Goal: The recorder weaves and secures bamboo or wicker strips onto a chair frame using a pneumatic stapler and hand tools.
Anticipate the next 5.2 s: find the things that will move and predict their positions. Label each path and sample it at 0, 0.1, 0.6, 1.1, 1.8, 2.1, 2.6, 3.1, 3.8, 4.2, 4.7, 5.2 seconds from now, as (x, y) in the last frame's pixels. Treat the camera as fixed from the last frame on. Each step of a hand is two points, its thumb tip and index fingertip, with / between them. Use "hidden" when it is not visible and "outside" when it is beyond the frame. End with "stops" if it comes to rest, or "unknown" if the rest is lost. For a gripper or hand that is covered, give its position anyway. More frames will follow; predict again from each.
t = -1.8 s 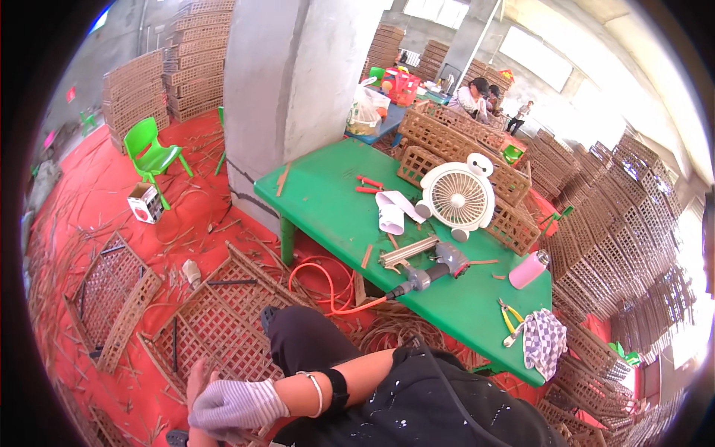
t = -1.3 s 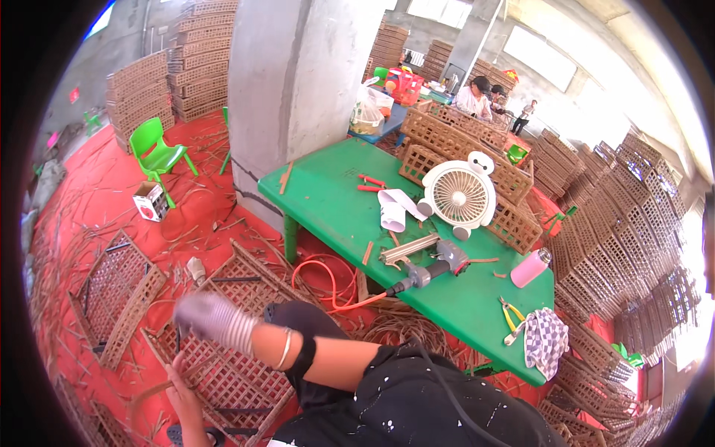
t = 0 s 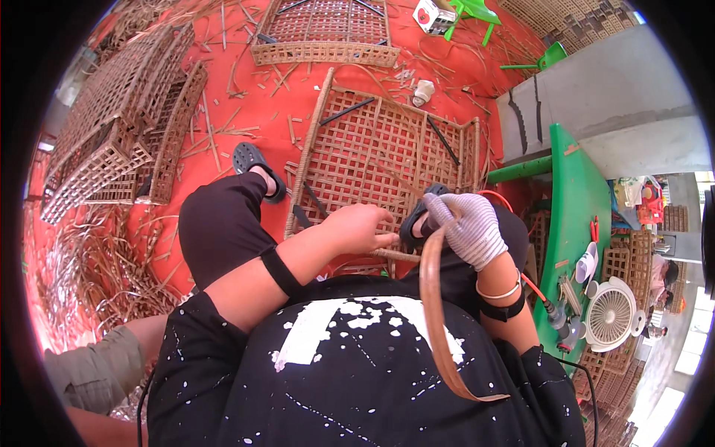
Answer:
long brown wicker strip: (431, 263) (449, 259) (531, 205) (504, 92) (345, 140) (375, 128) (427, 172) (419, 154) (408, 141) (365, 138) (363, 147) (453, 130)
left hand: (396, 242)/(388, 223) (396, 242)/(387, 224) (377, 222)/(369, 209) (359, 153)/(356, 151) (363, 170)/(360, 173) (367, 175)/(366, 175) (359, 185)/(367, 193) (362, 186)/(361, 187) (357, 182)/(361, 182) (356, 181)/(361, 184) (364, 183)/(363, 180) (362, 176)/(361, 179)
right hand: (428, 198)/(437, 219) (430, 200)/(437, 222) (458, 177)/(452, 206) (455, 73)/(446, 101) (369, 139)/(372, 136) (363, 187)/(366, 188) (373, 181)/(371, 193) (369, 168)/(373, 184) (350, 156)/(355, 166) (359, 160)/(354, 170) (365, 169)/(368, 179) (432, 58)/(432, 54)

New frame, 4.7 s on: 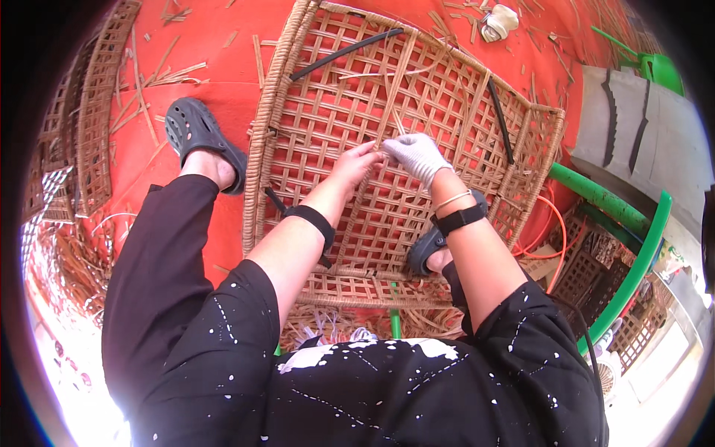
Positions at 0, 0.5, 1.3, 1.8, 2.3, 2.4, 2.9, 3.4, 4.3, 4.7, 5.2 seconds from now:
long brown wicker strip: (391, 95) (595, 222) (398, 127) (386, 36) (374, 110) (410, 84) (363, 37) (405, 99) (372, 91) (450, 72) (328, 57)
left hand: (385, 154)/(382, 141) (382, 141)/(380, 142) (385, 146)/(382, 142) (377, 132)/(378, 137) (380, 136)/(382, 141) (389, 137)/(386, 135) (380, 123)/(384, 133) (395, 130)/(388, 126) (382, 118)/(389, 129) (396, 124)/(388, 117) (383, 114)/(390, 121)
right hand: (390, 142)/(392, 154) (633, 48)/(620, 29) (395, 127)/(408, 131) (490, 28)/(501, 24) (384, 120)/(399, 122) (413, 104)/(422, 103) (423, 80)/(428, 84) (419, 98)/(430, 94) (384, 100)/(393, 100) (507, 46)/(503, 47) (411, 97)/(399, 106)

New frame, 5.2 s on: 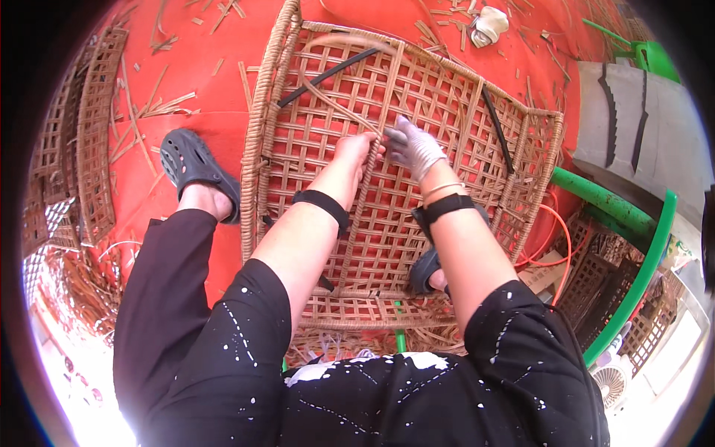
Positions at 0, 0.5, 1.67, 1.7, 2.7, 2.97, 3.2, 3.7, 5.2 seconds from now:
long brown wicker strip: (313, 78) (395, 106) (422, 69) (435, 57) (344, 78) (396, 81) (531, 29) (341, 76) (428, 95)
left hand: (374, 132)/(381, 139) (391, 139)/(382, 130) (381, 134)/(382, 132) (381, 135)/(382, 132) (378, 126)/(385, 134) (396, 134)/(395, 126) (389, 121)/(384, 121) (374, 117)/(383, 127) (386, 117)/(374, 109)
right hand: (400, 113)/(389, 123) (440, 89)/(447, 86) (391, 118)/(394, 119) (390, 121)/(391, 120) (384, 98)/(375, 110) (402, 107)/(408, 97) (549, 9)/(544, 2) (387, 94)/(375, 106) (458, 70)/(460, 69)

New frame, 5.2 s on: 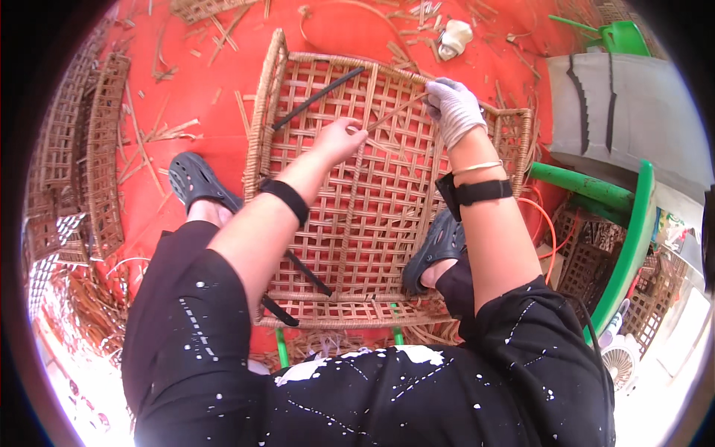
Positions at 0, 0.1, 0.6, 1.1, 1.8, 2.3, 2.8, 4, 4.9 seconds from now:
woven wicker chair frame: (374, 190) (374, 190) (374, 190) (374, 190) outside (546, 384) (491, 408) (475, 443) (394, 158)
long brown wicker strip: (402, 108) (405, 99) (441, 74) (434, 122) hidden hidden hidden outside (618, 349)
left hand: (368, 132)/(358, 126) (349, 116)/(343, 110) (127, 367)/(111, 338) (196, 402)/(186, 393) outside/(90, 373) outside outside unknown
right hand: (425, 83)/(428, 82) (426, 73)/(432, 70) (430, 134)/(437, 129) (466, 161)/(472, 153) unknown

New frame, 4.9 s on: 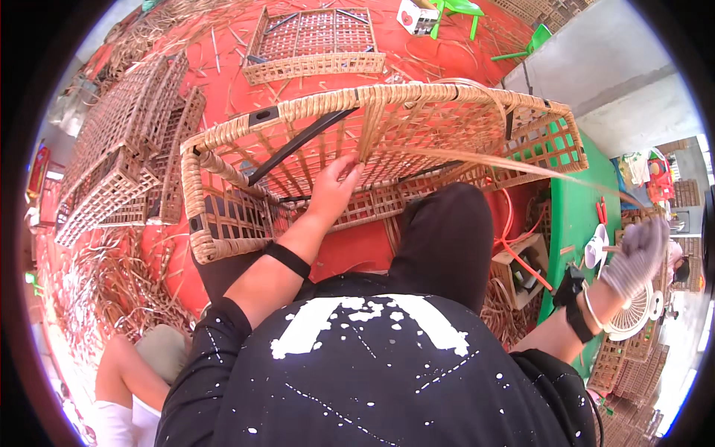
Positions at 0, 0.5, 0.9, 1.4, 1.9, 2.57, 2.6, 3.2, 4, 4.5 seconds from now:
long brown wicker strip: (525, 168) (382, 145) (370, 158) (371, 159) (379, 164) (371, 185) (368, 187) (329, 216) (343, 203) (349, 217)
right hand: (654, 219)/(652, 222) (395, 156)/(393, 145) (381, 148)/(382, 134) (371, 160)/(373, 153) (379, 161)/(386, 161) (369, 190)/(379, 200) (364, 195)/(373, 208) (372, 171)/(383, 163) (383, 173)/(391, 178) (364, 199)/(373, 211)

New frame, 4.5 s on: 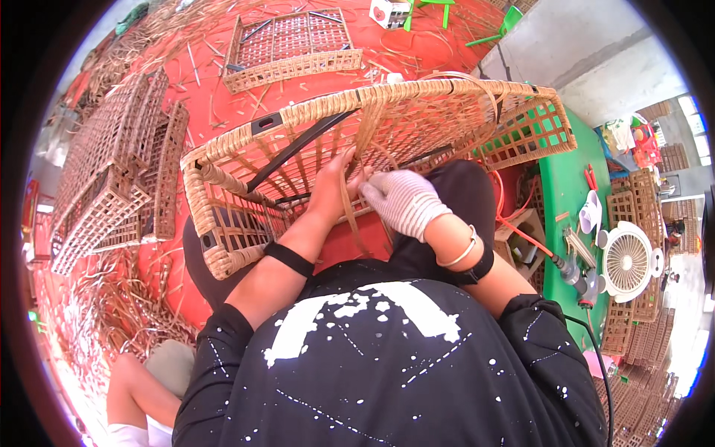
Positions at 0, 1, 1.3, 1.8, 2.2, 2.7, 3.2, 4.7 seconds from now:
woven wicker chair frame: (369, 151) (378, 148) (378, 140) (387, 142) (382, 148) (371, 149) stops
long brown wicker strip: (349, 207) (344, 172) (323, 177) (339, 164) (342, 185) (375, 139) (396, 200) (315, 189)
left hand: (363, 167)/(354, 157) (351, 152)/(354, 148) (329, 152)/(336, 153) (333, 154)/(341, 155) (337, 154)/(342, 153) (360, 159)/(363, 149) (361, 164)/(357, 143) (348, 149)/(359, 150)
right hand: (363, 185)/(373, 197) (344, 147)/(336, 138) (329, 156)/(338, 141) (344, 150)/(355, 138) (346, 154)/(346, 144) (384, 160)/(399, 159) (396, 253)/(412, 268) (347, 149)/(346, 139)

